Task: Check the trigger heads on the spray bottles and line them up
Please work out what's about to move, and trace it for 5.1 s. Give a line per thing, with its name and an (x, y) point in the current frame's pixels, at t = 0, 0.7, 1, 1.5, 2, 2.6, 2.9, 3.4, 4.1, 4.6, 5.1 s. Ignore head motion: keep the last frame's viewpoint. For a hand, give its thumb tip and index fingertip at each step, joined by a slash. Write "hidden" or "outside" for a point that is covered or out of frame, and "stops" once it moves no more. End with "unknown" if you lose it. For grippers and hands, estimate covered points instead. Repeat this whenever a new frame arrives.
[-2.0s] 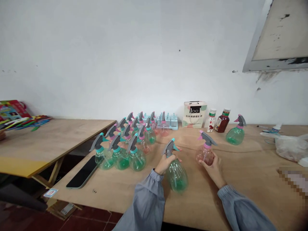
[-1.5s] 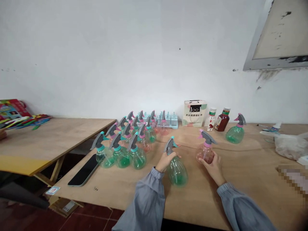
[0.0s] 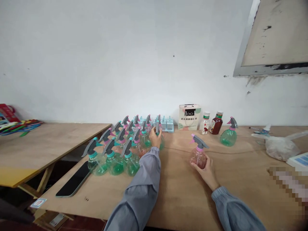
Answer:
pink spray bottle: (199, 156) (177, 160) (180, 160) (175, 158) (169, 163) (173, 166) (171, 170) (170, 172) (167, 164) (156, 156) (158, 154)
green spray bottle with pink collar: (229, 135) (229, 135) (229, 135) (214, 142) (195, 157) (195, 158) (195, 158) (195, 158) (195, 158) (194, 159) (193, 164)
left hand: (160, 129)/(156, 127) (179, 155)/(171, 142) (183, 159)/(171, 144) (181, 157)/(173, 144) (168, 150)/(170, 146) (168, 151)/(167, 151) (169, 153)/(170, 152) (169, 154)/(171, 154) (169, 151)/(169, 149) (161, 147)/(158, 142) (159, 152)/(157, 148)
right hand: (193, 162)/(203, 154) (200, 151)/(205, 146) (225, 133)/(241, 135) (207, 143)/(220, 143) (190, 166)/(200, 157) (190, 165)/(200, 156) (190, 165)/(200, 156) (190, 165)/(200, 156) (190, 165)/(201, 155) (193, 151)/(194, 140) unknown

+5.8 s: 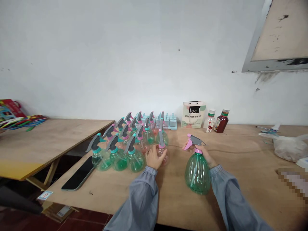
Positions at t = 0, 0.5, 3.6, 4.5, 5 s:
green spray bottle with teal collar: (163, 134) (163, 134) (163, 134) (162, 134) (165, 145)
pink spray bottle: (162, 152) (162, 152) (172, 153) (192, 168) (190, 170)
green spray bottle with pink collar: (198, 169) (195, 168) (233, 135) stops
left hand: (164, 150)/(160, 147) (163, 150)/(159, 145) (175, 157)/(169, 148) (168, 140)/(158, 131) (168, 152)/(159, 142)
right hand: (194, 144)/(184, 140) (194, 145)/(188, 142) (214, 145)/(220, 138) (194, 150)/(183, 144) (192, 147)/(186, 147)

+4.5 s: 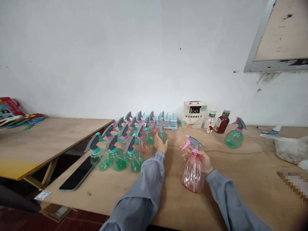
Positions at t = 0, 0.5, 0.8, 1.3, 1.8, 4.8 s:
green spray bottle with teal collar: (162, 135) (165, 146) (163, 146) (163, 147) (164, 146) (178, 153)
pink spray bottle: (193, 169) (191, 171) (189, 170) (188, 169) (188, 168) (248, 144)
left hand: (168, 140)/(158, 132) (168, 152)/(159, 143) (167, 151)/(158, 142) (168, 152)/(159, 143) (168, 152)/(159, 143) (182, 162)/(172, 149)
right hand: (194, 151)/(183, 145) (193, 148)/(186, 148) (191, 150)/(187, 151) (189, 148)/(186, 148) (189, 148)/(186, 148) (218, 151)/(225, 144)

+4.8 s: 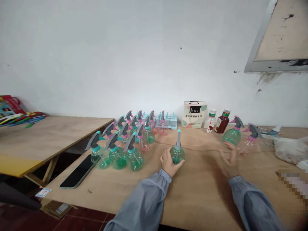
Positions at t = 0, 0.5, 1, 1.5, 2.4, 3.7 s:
green spray bottle with teal collar: (178, 151) (189, 162) (191, 162) (197, 162) (190, 159) (186, 154)
pink spray bottle: (163, 126) (163, 126) (163, 122) (165, 139) (165, 140) (167, 136)
left hand: (181, 160)/(172, 148) (173, 137)/(167, 131) (166, 125)/(162, 121) (169, 144)/(164, 139) (167, 158)/(161, 145) (169, 160)/(163, 143)
right hand: (218, 150)/(225, 143) (188, 155)/(192, 142) (188, 159)/(188, 143) (196, 149)/(192, 143) (191, 148)/(187, 146) (189, 145)/(187, 146)

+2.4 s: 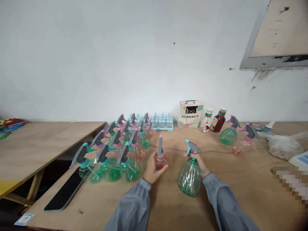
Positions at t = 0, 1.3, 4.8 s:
green spray bottle with teal collar: (190, 173) (185, 166) (266, 162)
pink spray bottle: (161, 158) (162, 156) (185, 171)
right hand: (190, 155)/(185, 151) (187, 151)/(184, 151) (178, 160)/(176, 149)

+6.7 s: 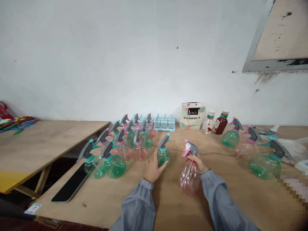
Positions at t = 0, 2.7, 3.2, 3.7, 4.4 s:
green spray bottle with teal collar: (163, 154) (164, 155) (165, 156) (172, 159) (208, 151)
left hand: (165, 160)/(157, 148) (167, 163)/(160, 148) (167, 163)/(160, 148) (174, 168)/(167, 152) (142, 149)/(125, 143)

